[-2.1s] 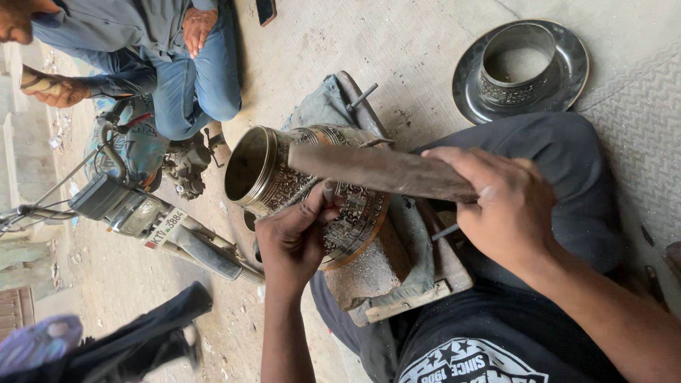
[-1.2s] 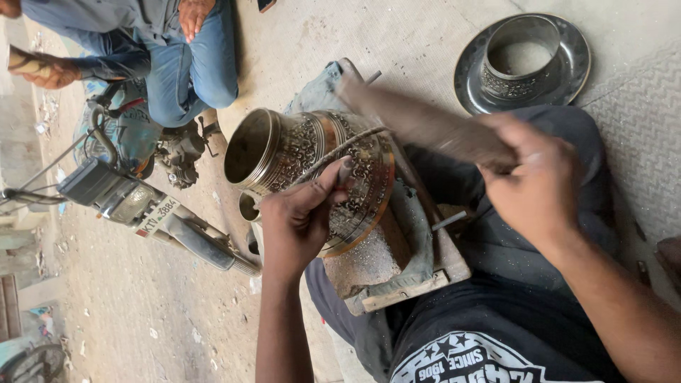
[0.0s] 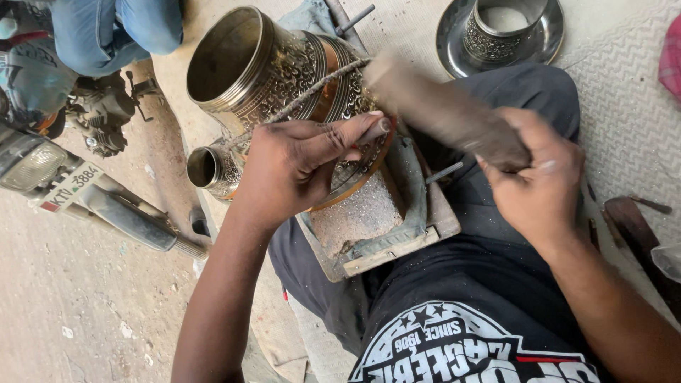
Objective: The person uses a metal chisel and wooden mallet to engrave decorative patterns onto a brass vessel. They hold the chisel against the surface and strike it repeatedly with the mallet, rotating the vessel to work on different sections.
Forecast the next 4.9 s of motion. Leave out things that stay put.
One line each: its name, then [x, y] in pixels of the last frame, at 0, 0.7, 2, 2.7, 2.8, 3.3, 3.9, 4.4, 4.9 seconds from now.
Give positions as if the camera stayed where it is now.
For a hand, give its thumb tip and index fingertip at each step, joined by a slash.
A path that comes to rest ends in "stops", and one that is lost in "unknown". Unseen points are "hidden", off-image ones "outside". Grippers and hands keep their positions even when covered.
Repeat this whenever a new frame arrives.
wooden mallet stick: [460, 120] [528, 83] [499, 106] [578, 62] [447, 106] [493, 112] [438, 103] [551, 66] [542, 80]
metal chisel with red band: [372, 132] [376, 133] [383, 118] [391, 113] [382, 119] [396, 110] [395, 115] [401, 112] [220, 168]
left hand: [331, 151]/[372, 116] [335, 153]/[377, 116] [338, 147]/[381, 101] [355, 131]/[394, 95] [348, 133]/[392, 109] [359, 128]/[398, 94] [351, 133]/[391, 114] [368, 136]/[386, 124] [253, 183]/[215, 152]
right hand: [478, 149]/[496, 122] [474, 162]/[489, 133] [487, 144]/[505, 104] [482, 124]/[498, 98] [480, 127]/[497, 99] [478, 131]/[486, 109] [466, 137]/[480, 107] [458, 134]/[478, 122] [476, 155]/[502, 117]

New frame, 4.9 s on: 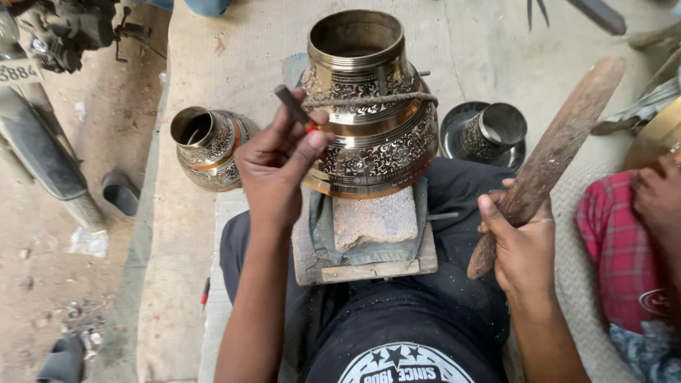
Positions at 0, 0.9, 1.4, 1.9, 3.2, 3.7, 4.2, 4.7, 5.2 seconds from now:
wooden mallet stick: [548, 165] [388, 1] [387, 71] [363, 53] [407, 78] [401, 119] [393, 113] [392, 113] [394, 123]
metal chisel with red band: [297, 110] [332, 128] [330, 138] [329, 121] [326, 129] [335, 140] [344, 151] [352, 162] hidden
left hand: [319, 137]/[298, 95] [336, 138]/[317, 105] [329, 144]/[316, 105] [329, 146]/[317, 104] [343, 139]/[318, 106] [346, 165]/[358, 143] [345, 157]/[352, 137] [342, 161]/[354, 151] [344, 158]/[353, 158]
right hand: [483, 202]/[508, 182] [459, 38]/outside [448, 51]/[409, 15] [420, 57]/[402, 32] [486, 92]/[465, 63] [472, 103]/[453, 74] [471, 93]/[457, 86] [463, 105]/[449, 87] [469, 113]/[443, 86]

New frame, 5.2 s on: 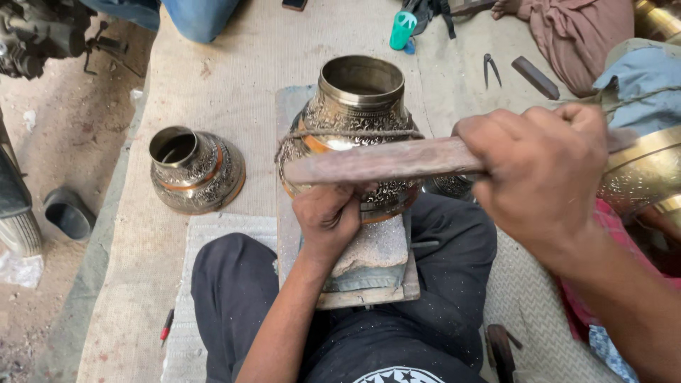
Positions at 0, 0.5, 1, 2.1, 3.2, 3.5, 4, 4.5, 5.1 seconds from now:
wooden mallet stick: [415, 159] [390, 158] [402, 172] [444, 136] [424, 171] [429, 158] [512, 150] [522, 165] [537, 230]
metal chisel with red band: hidden hidden hidden [369, 187] [381, 186] [384, 186] [388, 186] [357, 175] [401, 206]
left hand: [355, 186]/[365, 187] [347, 183]/[362, 186] [347, 190]/[351, 191] [354, 196]/[377, 173] [359, 196]/[382, 179] [361, 197]/[387, 172] [366, 195]/[385, 176] [368, 189]/[373, 161] [357, 206]/[401, 195]
right hand: [481, 155]/[461, 132] [458, 169]/[447, 144] [456, 165]/[445, 151] [478, 170]/[480, 159] [465, 177]/[455, 172] [461, 177]/[458, 164] [467, 176]/[466, 166] [462, 191]/[483, 174] [479, 217]/[509, 200]

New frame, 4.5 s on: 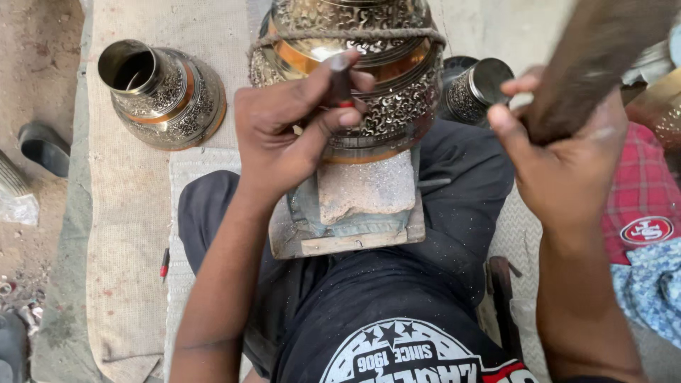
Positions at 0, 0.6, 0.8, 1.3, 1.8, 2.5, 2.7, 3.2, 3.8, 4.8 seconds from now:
wooden mallet stick: [591, 64] [586, 160] [584, 128] [548, 126] [539, 119] [535, 127] [543, 130] [546, 151] [538, 120] [536, 110]
metal chisel with red band: [342, 85] [405, 131] [406, 121] [406, 120] [411, 117] [408, 119] [406, 121] [382, 127] [388, 112] [394, 109]
left hand: [359, 108]/[362, 60] [347, 133]/[406, 116] [367, 133]/[406, 109] [368, 130]/[402, 109] [375, 135]/[379, 127] [378, 131]/[412, 105] [372, 132]/[411, 104] [351, 131]/[382, 118] [358, 124]/[393, 98] [358, 116]/[404, 104]
right hand: [491, 108]/[527, 80] [506, 143]/[553, 120] [497, 133]/[542, 114] [485, 136]/[499, 126] [482, 150]/[506, 123] [485, 146]/[503, 122] [483, 147]/[501, 127] [497, 126]/[556, 103] [483, 117]/[522, 86] [467, 117]/[495, 92]

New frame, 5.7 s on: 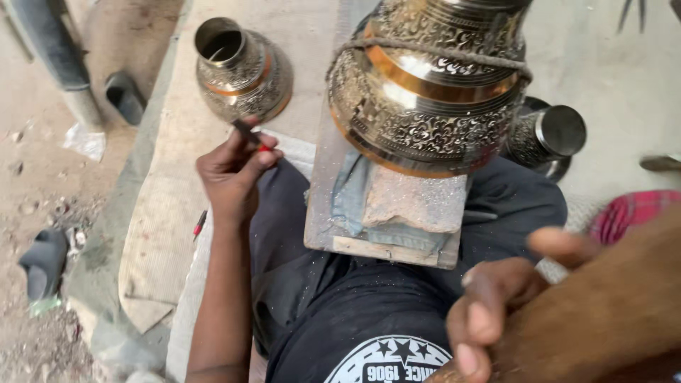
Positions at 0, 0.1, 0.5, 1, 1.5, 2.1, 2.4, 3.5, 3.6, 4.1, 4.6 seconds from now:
wooden mallet stick: [596, 314] [619, 338] outside [501, 157] [501, 181] [425, 206] [451, 205] [495, 210] [531, 213] [501, 211] [521, 203]
metal chisel with red band: [251, 136] [270, 138] [387, 143] [400, 173] [397, 174] hidden hidden hidden [402, 173] [396, 175] [390, 176]
left hand: [273, 152]/[256, 118] [288, 156]/[273, 120] [397, 161]/[400, 133] [392, 170]/[418, 166] [384, 170]/[405, 167] [358, 178]/[363, 147] [351, 175]/[354, 145] [376, 170]/[394, 172] [381, 170]/[407, 172] [389, 174]/[421, 173] [382, 174]/[393, 173]
right hand: [561, 244]/[494, 297] [570, 233]/[495, 318] [583, 288]/[659, 216] [558, 197]/[564, 175] [557, 214]/[543, 192] [556, 226]/[548, 198] [550, 232]/[551, 206] [570, 250]/[563, 217] [572, 236]/[572, 220] [596, 235]/[574, 210] [572, 247]/[589, 214]

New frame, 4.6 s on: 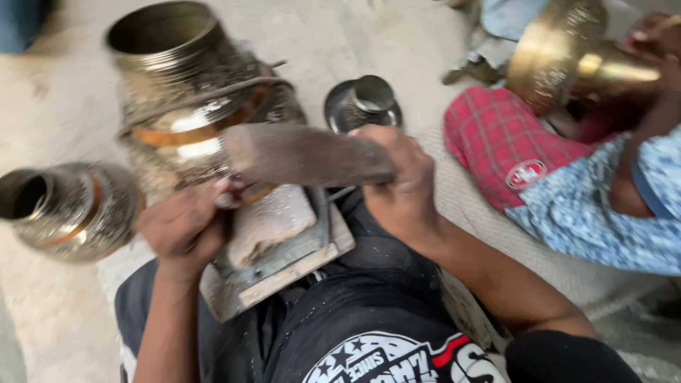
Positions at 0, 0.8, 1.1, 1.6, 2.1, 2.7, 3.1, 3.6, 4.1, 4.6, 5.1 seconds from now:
wooden mallet stick: [314, 156] [273, 179] [269, 191] [278, 190] [323, 173] [321, 172] [314, 179] [347, 161] [320, 174] [354, 155] [327, 158]
metal chisel with red band: [226, 199] hidden hidden hidden [240, 193] [245, 192] [249, 191] [253, 190] [260, 185] [266, 180] hidden
left hand: [219, 202]/[223, 195] [210, 204]/[209, 199] [208, 202]/[210, 204] [214, 202]/[220, 200] [218, 209]/[232, 189] [247, 192]/[243, 181] [245, 194]/[243, 183] [246, 194]/[251, 186] [239, 188]/[250, 180] [251, 187]/[260, 172] [244, 185]/[258, 166]
right hand: [371, 163]/[349, 135] [358, 171]/[344, 153] [359, 177]/[348, 149] [367, 178]/[344, 158] [348, 163]/[340, 153] [372, 162]/[368, 145] [367, 166]/[352, 150] [373, 161]/[361, 154] [374, 166]/[362, 159] [367, 158]/[367, 129] [377, 166]/[361, 130]

